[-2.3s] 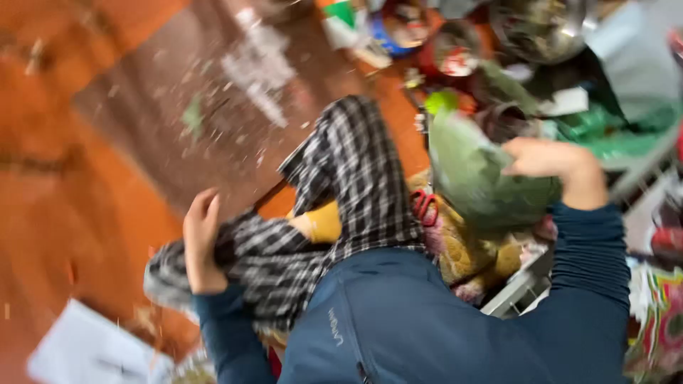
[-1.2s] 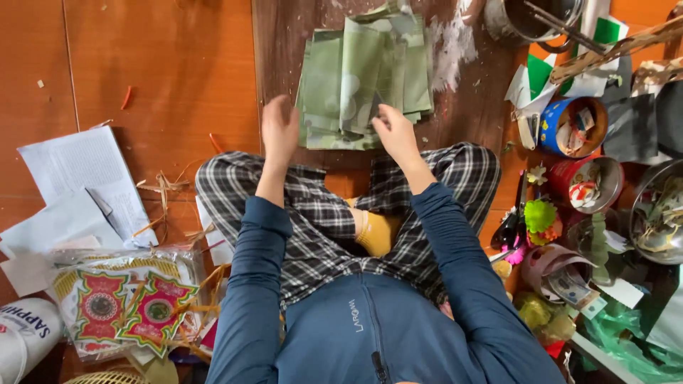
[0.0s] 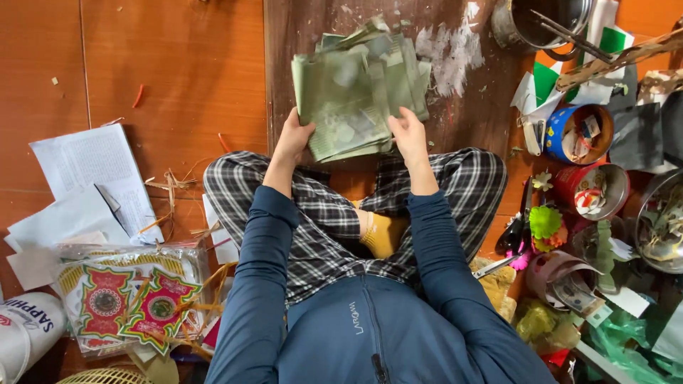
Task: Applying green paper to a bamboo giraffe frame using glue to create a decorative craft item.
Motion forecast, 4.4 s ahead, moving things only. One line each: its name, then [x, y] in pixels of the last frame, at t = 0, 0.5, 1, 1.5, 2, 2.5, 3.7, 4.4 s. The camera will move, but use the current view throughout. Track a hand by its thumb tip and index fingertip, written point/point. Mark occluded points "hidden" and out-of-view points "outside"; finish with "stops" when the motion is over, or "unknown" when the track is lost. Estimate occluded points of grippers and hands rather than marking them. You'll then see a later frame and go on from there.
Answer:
stack of green patterned paper: [357, 94] [357, 94] [362, 97] [335, 89] [332, 94] [341, 92] [311, 101] [311, 96]
left hand: [317, 129]/[312, 106] [327, 127]/[319, 114] [310, 124]/[306, 116] [215, 117]/[197, 100] [321, 143]/[328, 116] [356, 137]/[347, 96] [312, 134]/[310, 122] [310, 133]/[307, 123]
right hand: [388, 118]/[400, 109] [369, 124]/[377, 124] [332, 148]/[325, 142] [350, 138]/[355, 109] [408, 121]/[413, 111] [396, 101]/[401, 98] [374, 118]/[384, 101] [394, 102]/[409, 92]

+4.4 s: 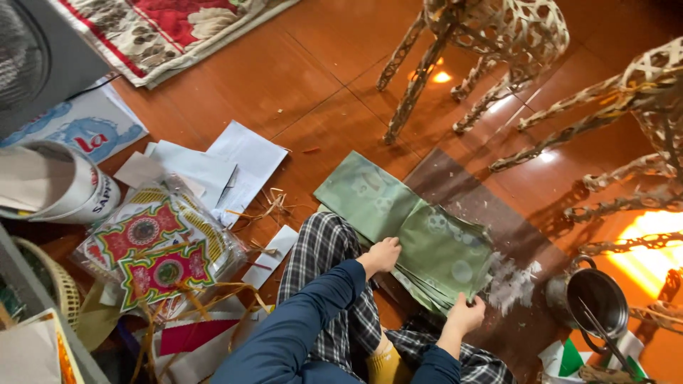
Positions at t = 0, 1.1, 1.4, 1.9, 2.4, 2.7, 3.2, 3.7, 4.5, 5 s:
stack of green patterned paper: [422, 240] [430, 240] [439, 241] [468, 244] [471, 251] [474, 252] [459, 248] stops
long green paper sheets: hidden hidden hidden hidden hidden hidden [408, 228] [421, 225] stops
left hand: [394, 259]/[397, 251] [402, 261]/[407, 255] [408, 269]/[414, 266] [392, 265]/[412, 256] [407, 261]/[411, 258] [402, 246]/[405, 244] [369, 240]/[355, 229] [387, 215]/[385, 220] [354, 201]/[345, 188] [349, 191]/[352, 185]
right hand: [462, 293]/[477, 296] [487, 291]/[489, 291] [488, 280]/[488, 282] [508, 280]/[501, 286] [501, 296]/[503, 302] [461, 280]/[461, 273] [418, 282]/[435, 263] [423, 281]/[437, 264] [420, 276]/[435, 261] [419, 276]/[434, 263]

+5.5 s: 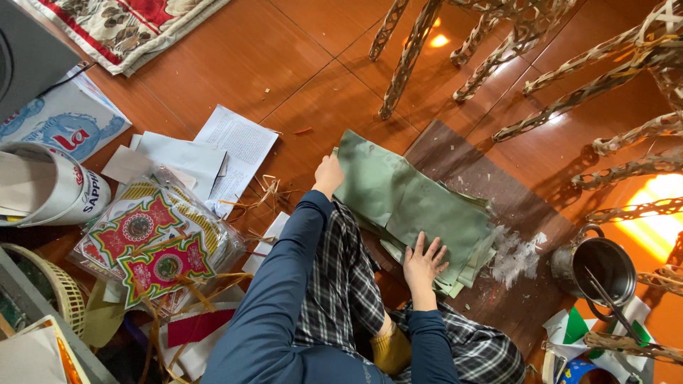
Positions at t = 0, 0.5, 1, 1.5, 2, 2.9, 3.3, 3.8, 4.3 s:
long green paper sheets: [408, 197] [412, 184] [415, 160] [408, 157] [450, 157] [451, 158] [439, 155] [433, 161] [424, 161]
left hand: [342, 171]/[334, 161] [357, 156]/[349, 136] [402, 151]/[386, 119] [390, 152]/[391, 146] [445, 142]/[450, 129] [438, 171]/[437, 162] [434, 163]/[433, 151] [428, 165]/[429, 156] [418, 164]/[417, 156]
right hand: [407, 246]/[422, 233] [407, 248]/[428, 231] [381, 233]/[384, 220] [358, 221]/[363, 201] [364, 213]/[371, 202] [367, 198]/[381, 178] [396, 170]/[412, 140] [350, 177]/[372, 151] [352, 179]/[373, 164]

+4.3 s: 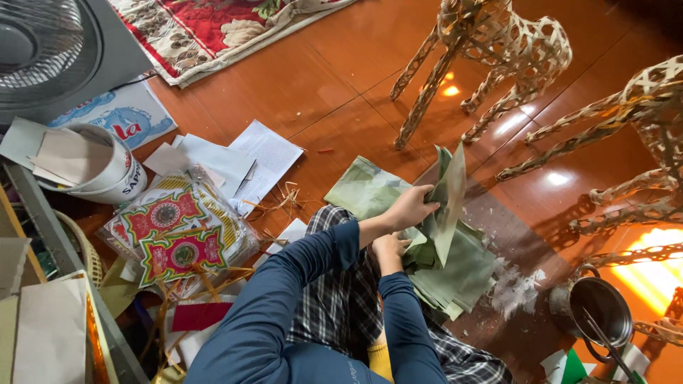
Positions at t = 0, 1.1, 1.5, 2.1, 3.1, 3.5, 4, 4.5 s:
long green paper sheets: [448, 203] [352, 133] [288, 45] [235, 139] stops
left hand: [441, 208]/[440, 202] [324, 83]/[315, 80] [267, 63]/[278, 53] [248, 205]/[246, 194] [379, 242]/[378, 243] [386, 230]/[387, 230] [383, 232]/[387, 223] [383, 231]/[387, 224]
right hand: [373, 220]/[393, 210] [381, 244]/[391, 229] [380, 247]/[392, 230] [376, 245]/[387, 230] [379, 253]/[385, 239] [369, 251]/[379, 240] [370, 251]/[384, 234] [367, 246]/[380, 228]

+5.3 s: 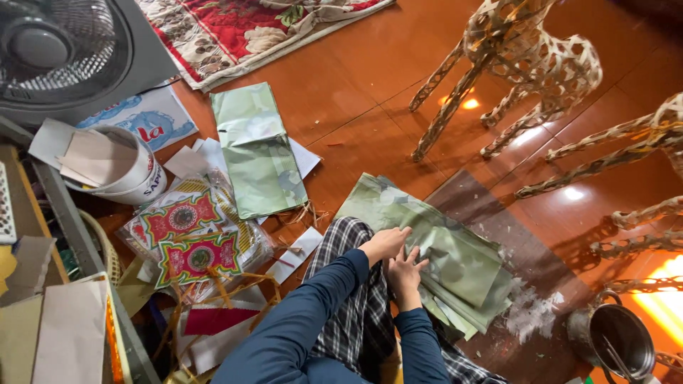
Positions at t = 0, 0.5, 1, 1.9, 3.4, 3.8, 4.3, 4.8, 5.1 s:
long green paper sheets: [422, 240] [422, 240] [422, 240] [428, 238] [482, 265] [492, 275] [487, 277] [471, 262] [475, 269]
left hand: [401, 243]/[406, 234] [403, 244]/[407, 237] [404, 243]/[406, 237] [402, 251]/[406, 251] [377, 217]/[360, 200] [387, 228]/[376, 218] [386, 222]/[373, 227] [387, 223]/[376, 219] [407, 230]/[406, 220]
right hand: [385, 260]/[400, 245] [385, 256]/[399, 241] [386, 254]/[400, 241] [412, 262]/[418, 262] [416, 287]/[431, 272] [408, 296]/[428, 274] [404, 295]/[420, 276] [408, 284]/[419, 268] [399, 277]/[428, 260]

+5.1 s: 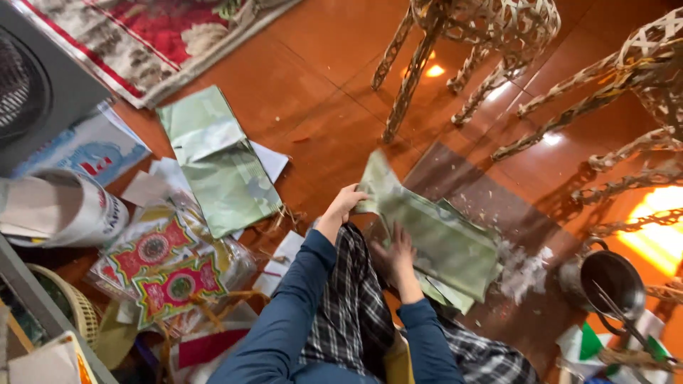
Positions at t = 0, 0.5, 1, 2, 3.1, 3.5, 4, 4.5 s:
long green paper sheets: [427, 229] [558, 242] [637, 291] [399, 211] [247, 173] [246, 174] [255, 173] [255, 173]
small green paper sheet: hidden [465, 251] [465, 251] [465, 251] [465, 251] [462, 245] [478, 245] [593, 326]
left hand: [369, 196]/[367, 185] [446, 273]/[443, 263] [442, 296]/[446, 273] [299, 231]/[296, 217] [230, 193]/[218, 187] [241, 200]/[219, 183] [356, 213]/[357, 204] [380, 238]/[376, 232]
right hand: [371, 243]/[397, 220] [523, 272]/[510, 298] [583, 314]/[584, 307] [361, 256]/[358, 213] [444, 292]/[451, 280] [455, 283]/[462, 277] [481, 272]/[484, 272] [563, 381]/[562, 381]

